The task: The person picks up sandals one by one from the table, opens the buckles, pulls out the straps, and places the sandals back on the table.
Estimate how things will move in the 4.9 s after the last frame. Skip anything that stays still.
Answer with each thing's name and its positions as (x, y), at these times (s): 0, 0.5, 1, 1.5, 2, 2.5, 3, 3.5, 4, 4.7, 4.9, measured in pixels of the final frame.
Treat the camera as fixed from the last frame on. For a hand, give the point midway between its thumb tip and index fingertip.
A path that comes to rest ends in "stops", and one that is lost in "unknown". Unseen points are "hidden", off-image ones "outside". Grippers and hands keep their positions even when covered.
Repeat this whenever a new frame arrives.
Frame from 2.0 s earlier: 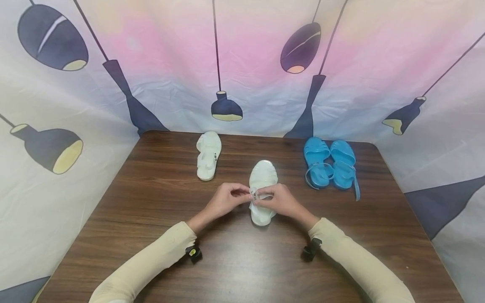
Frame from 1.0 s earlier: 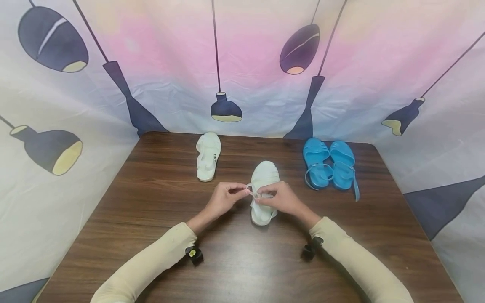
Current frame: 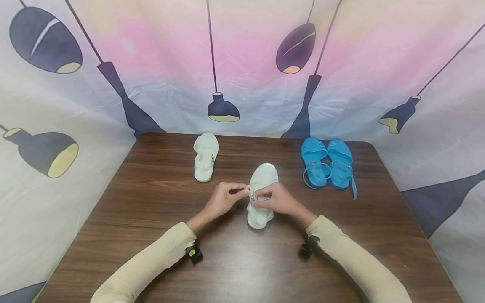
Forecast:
left hand: (244, 190) (245, 188) (235, 194) (229, 205) (238, 198) (249, 201) stops
right hand: (246, 202) (246, 204) (247, 204) (248, 202) (251, 198) (252, 198) (254, 199) (254, 200) (257, 200) (257, 195) (255, 195)

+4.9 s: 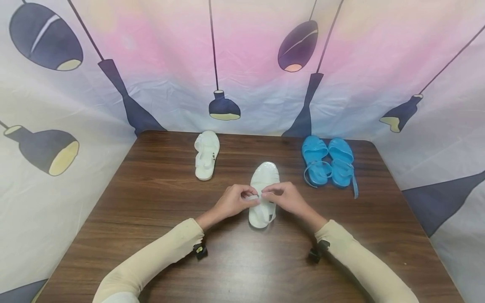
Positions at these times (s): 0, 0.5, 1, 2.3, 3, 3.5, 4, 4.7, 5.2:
right hand: (256, 194) (256, 198) (259, 198) (254, 199) (261, 197) (267, 193) (255, 191) (255, 200) (257, 201)

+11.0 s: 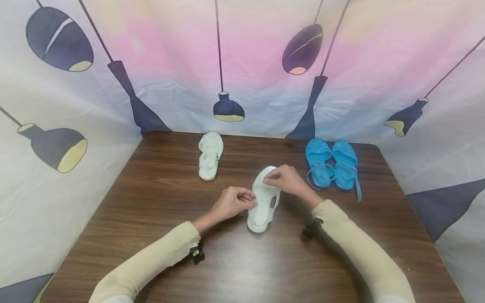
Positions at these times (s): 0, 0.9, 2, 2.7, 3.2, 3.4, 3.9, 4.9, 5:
white sandal: (264, 199) (264, 198) (263, 198) (250, 185) (242, 167) (240, 162) (239, 157) stops
left hand: (250, 202) (248, 198) (248, 206) (236, 192) (229, 173) (228, 167) (228, 159) stops
right hand: (258, 181) (273, 197) (262, 214) (250, 198) (243, 178) (242, 173) (240, 165) stops

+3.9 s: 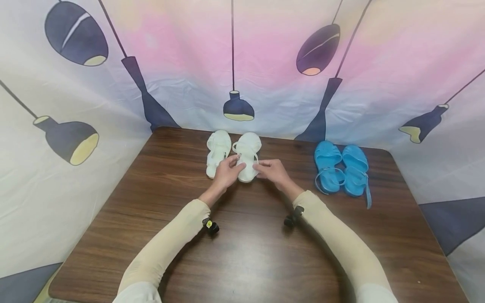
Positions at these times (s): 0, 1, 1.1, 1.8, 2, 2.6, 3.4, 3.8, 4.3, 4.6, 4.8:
left hand: (236, 158) (234, 160) (234, 161) (232, 169) (238, 170) (282, 172) (316, 167) (321, 169) (322, 170) (320, 171) (317, 171)
right hand: (247, 165) (245, 164) (245, 164) (260, 161) (276, 160) (323, 162) (335, 169) (333, 170) (333, 169) stops

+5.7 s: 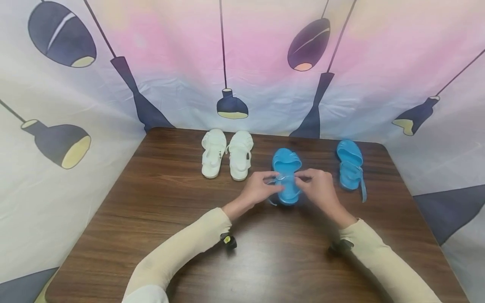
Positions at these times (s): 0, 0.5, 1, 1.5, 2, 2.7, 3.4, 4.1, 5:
blue sandal: (287, 177) (273, 192) (271, 197) stops
left hand: (277, 181) (262, 199) (259, 207) (257, 207) (251, 208) stops
right hand: (290, 177) (275, 195) (272, 205) (263, 198) (256, 204) stops

